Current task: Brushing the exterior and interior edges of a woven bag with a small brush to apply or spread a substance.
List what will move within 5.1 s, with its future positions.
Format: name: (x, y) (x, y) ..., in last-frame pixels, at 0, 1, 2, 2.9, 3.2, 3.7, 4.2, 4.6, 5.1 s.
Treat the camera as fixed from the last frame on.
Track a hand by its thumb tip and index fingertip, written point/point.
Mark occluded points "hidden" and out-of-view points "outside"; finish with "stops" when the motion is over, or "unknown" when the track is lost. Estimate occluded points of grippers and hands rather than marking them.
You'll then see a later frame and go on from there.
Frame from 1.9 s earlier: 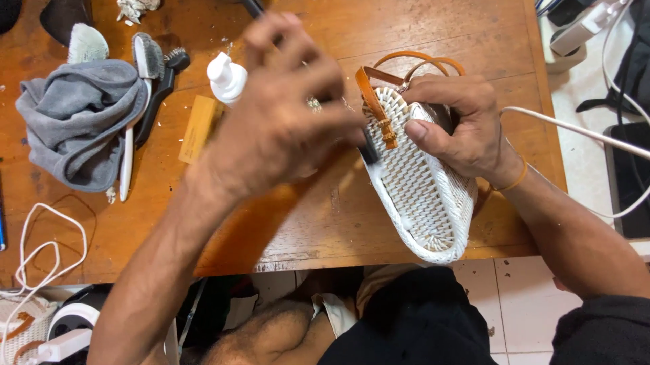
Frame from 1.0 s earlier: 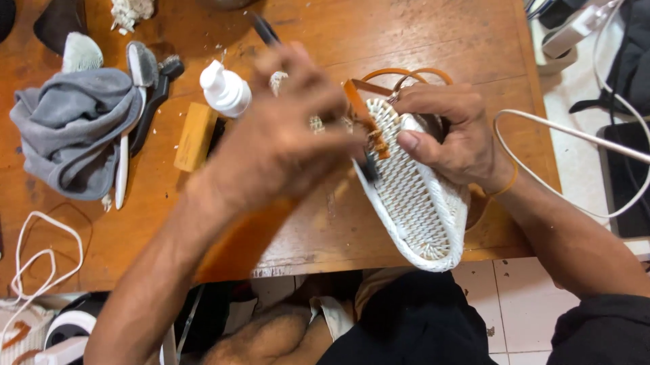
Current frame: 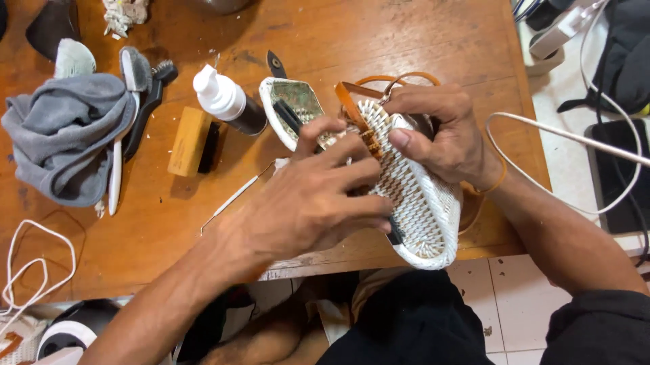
white woven bag with tan strap: (408, 182) (404, 176) (400, 167) (398, 166) (395, 167) (394, 166) (395, 165) stops
small thin black brush: (337, 172) (313, 138) (319, 173) (294, 175) (291, 196) (299, 220) (298, 222) (279, 203) (292, 188)
left hand: (387, 210)/(375, 196) (376, 197)/(374, 187) (380, 199)/(370, 203) (361, 207)/(370, 204) (369, 208)/(351, 204) (363, 213)/(364, 214) (372, 218)/(363, 212) (348, 205)/(354, 198) (352, 206)/(362, 200)
right hand: (392, 132)/(378, 123) (392, 124)/(381, 118) (398, 111)/(389, 108) (395, 114)/(385, 109) (391, 112)/(388, 109) (393, 107)/(388, 104) (394, 107)/(386, 103) stops

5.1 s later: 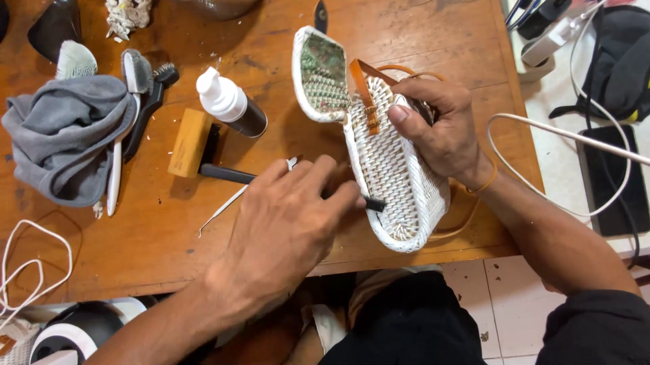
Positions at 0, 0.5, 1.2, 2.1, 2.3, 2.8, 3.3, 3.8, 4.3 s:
small thin black brush: (292, 188) (285, 194) (298, 213) (278, 186) (290, 203) (298, 214) (304, 227) (291, 209) (274, 174)
left hand: (352, 206)/(361, 200) (337, 208)/(350, 201) (354, 212)/(351, 208) (347, 193)/(340, 186) (358, 208)/(346, 203) (346, 216)/(351, 214) (341, 231)/(354, 224) (332, 209)/(346, 200) (340, 172)/(334, 170)

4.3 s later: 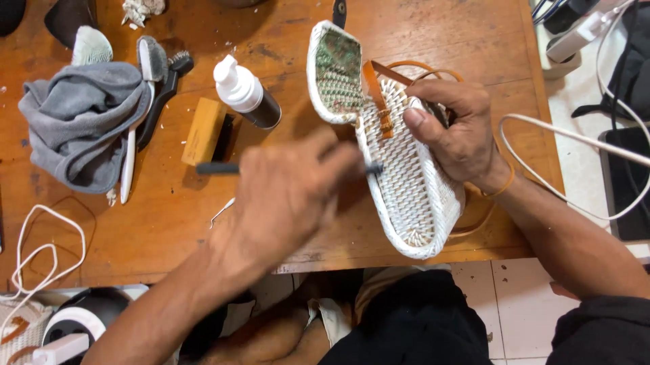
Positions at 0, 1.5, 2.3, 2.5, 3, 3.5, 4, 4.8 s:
small thin black brush: (289, 168) (287, 152) (336, 175) (316, 141) (329, 160) (283, 178) (274, 191) (335, 177)
small crumpled white tissue: (302, 166) (302, 166) (302, 166) hidden hidden hidden (307, 169) (382, 124)
left hand: (356, 168)/(350, 165) (359, 161)/(351, 154) (392, 184)/(390, 185) (374, 165)/(373, 163) (391, 181)/(391, 183) (333, 193)/(322, 152) (298, 187)/(301, 168) (383, 146)/(377, 121)
right hand: (405, 109)/(396, 111) (404, 118)/(393, 116) (406, 115)/(391, 111) (405, 113)/(391, 111) (413, 107)/(396, 107) (422, 98)/(401, 95) (422, 94)/(403, 94) (412, 107)/(396, 106)

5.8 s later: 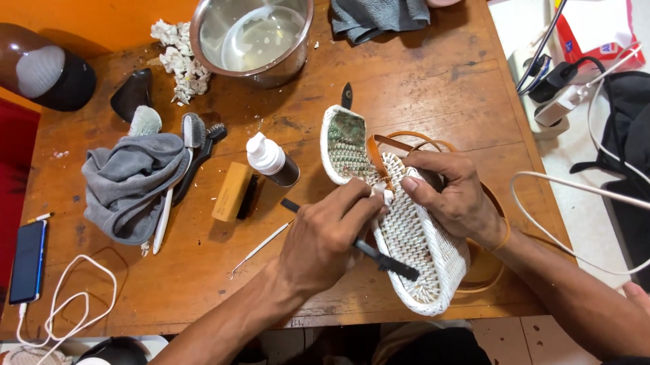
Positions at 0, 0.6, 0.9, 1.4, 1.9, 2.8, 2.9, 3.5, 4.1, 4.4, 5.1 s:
small thin black brush: (351, 239) (350, 260) (360, 258) (353, 240) (357, 257) (364, 278) (357, 274) (367, 317) (370, 309) (364, 304) (358, 252)
small crumpled white tissue: (382, 197) (394, 209) (393, 215) (386, 195) (399, 220) (402, 241) (401, 240) (424, 279) (423, 285) (416, 264) (399, 215)
left hand: (377, 212)/(382, 207) (392, 229)/(389, 216) (394, 226)/(390, 222) (389, 213)/(383, 209) (395, 231)/(390, 227) (404, 253)/(400, 245) (401, 255)/(400, 246) (412, 295)/(410, 282) (415, 291)/(414, 285) (410, 279)/(411, 273) (391, 220)/(401, 224)
right hand: (403, 178)/(392, 172) (401, 180)/(389, 171) (401, 181)/(390, 168) (400, 180)/(391, 172) (404, 178)/(395, 165) (403, 176)/(395, 165) (401, 176)/(393, 164) (404, 173)/(396, 166) (406, 169)/(400, 164) (411, 169)/(401, 162) (402, 174)/(395, 173)

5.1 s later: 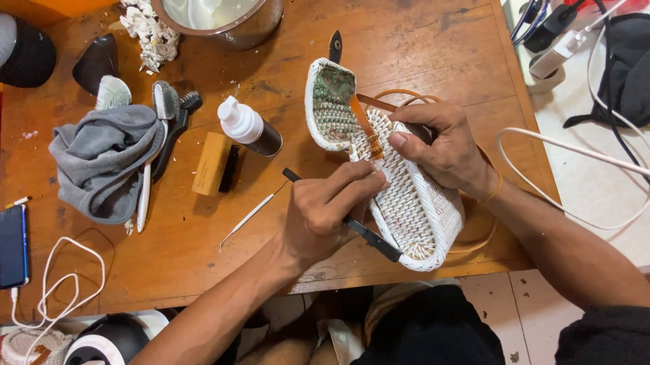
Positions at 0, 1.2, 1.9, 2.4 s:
white woven bag with tan strap: (406, 189) (409, 187) (405, 183) (418, 147)
small thin black brush: (342, 215) (343, 214) (361, 269) (309, 226)
small crumpled white tissue: (382, 172) (384, 170) (407, 231) (335, 211)
left hand: (376, 180)/(386, 183) (383, 187)/(387, 191) (416, 257)/(406, 243) (341, 211)/(337, 209)
right hand: (388, 131)/(382, 132) (395, 129)/(384, 128) (399, 123)/(389, 126) (441, 93)/(432, 102)

